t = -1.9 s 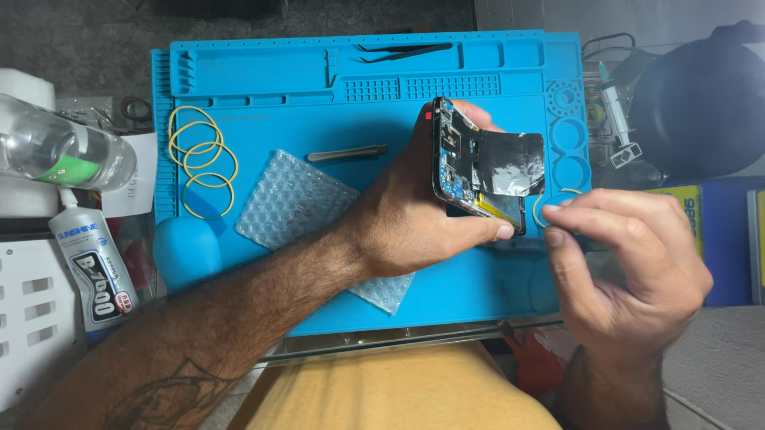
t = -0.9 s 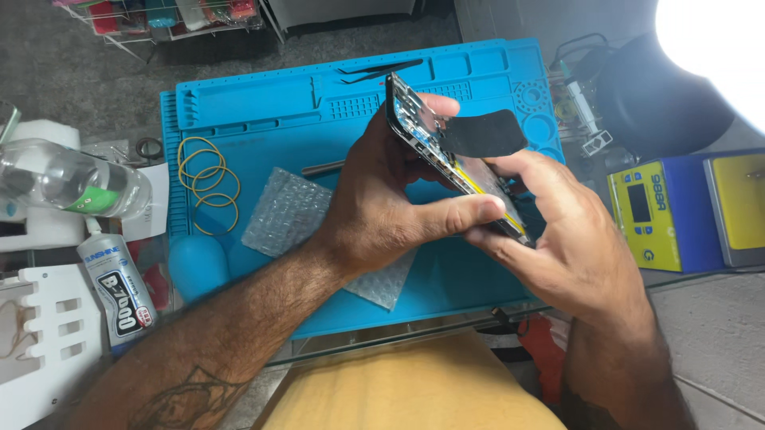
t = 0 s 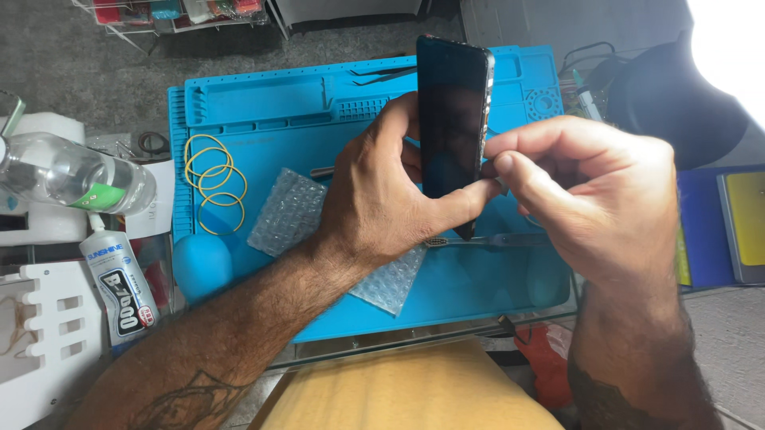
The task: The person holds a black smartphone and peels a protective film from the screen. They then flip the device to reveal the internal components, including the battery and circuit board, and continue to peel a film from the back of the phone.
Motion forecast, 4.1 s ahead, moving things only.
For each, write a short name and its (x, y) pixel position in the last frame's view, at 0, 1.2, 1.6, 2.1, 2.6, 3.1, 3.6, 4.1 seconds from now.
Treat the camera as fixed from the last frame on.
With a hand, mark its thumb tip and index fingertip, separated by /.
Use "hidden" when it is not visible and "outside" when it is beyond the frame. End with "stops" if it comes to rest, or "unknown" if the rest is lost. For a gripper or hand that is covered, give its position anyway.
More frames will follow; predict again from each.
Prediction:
left hand: (495, 183)/(446, 111) (477, 192)/(417, 103) stops
right hand: (503, 149)/(498, 152) (485, 152)/(489, 157) stops

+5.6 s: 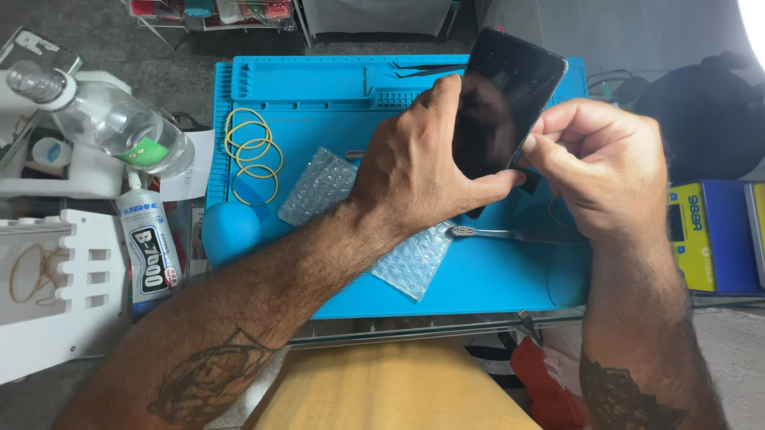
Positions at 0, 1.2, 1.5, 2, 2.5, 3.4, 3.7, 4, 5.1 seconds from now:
left hand: (520, 178)/(461, 100) (516, 172)/(474, 110) (516, 175)/(470, 106) (512, 176)/(468, 106) (517, 178)/(469, 110) (512, 177)/(470, 110) (513, 177)/(470, 105) (513, 175)/(470, 105) (518, 178)/(465, 108)

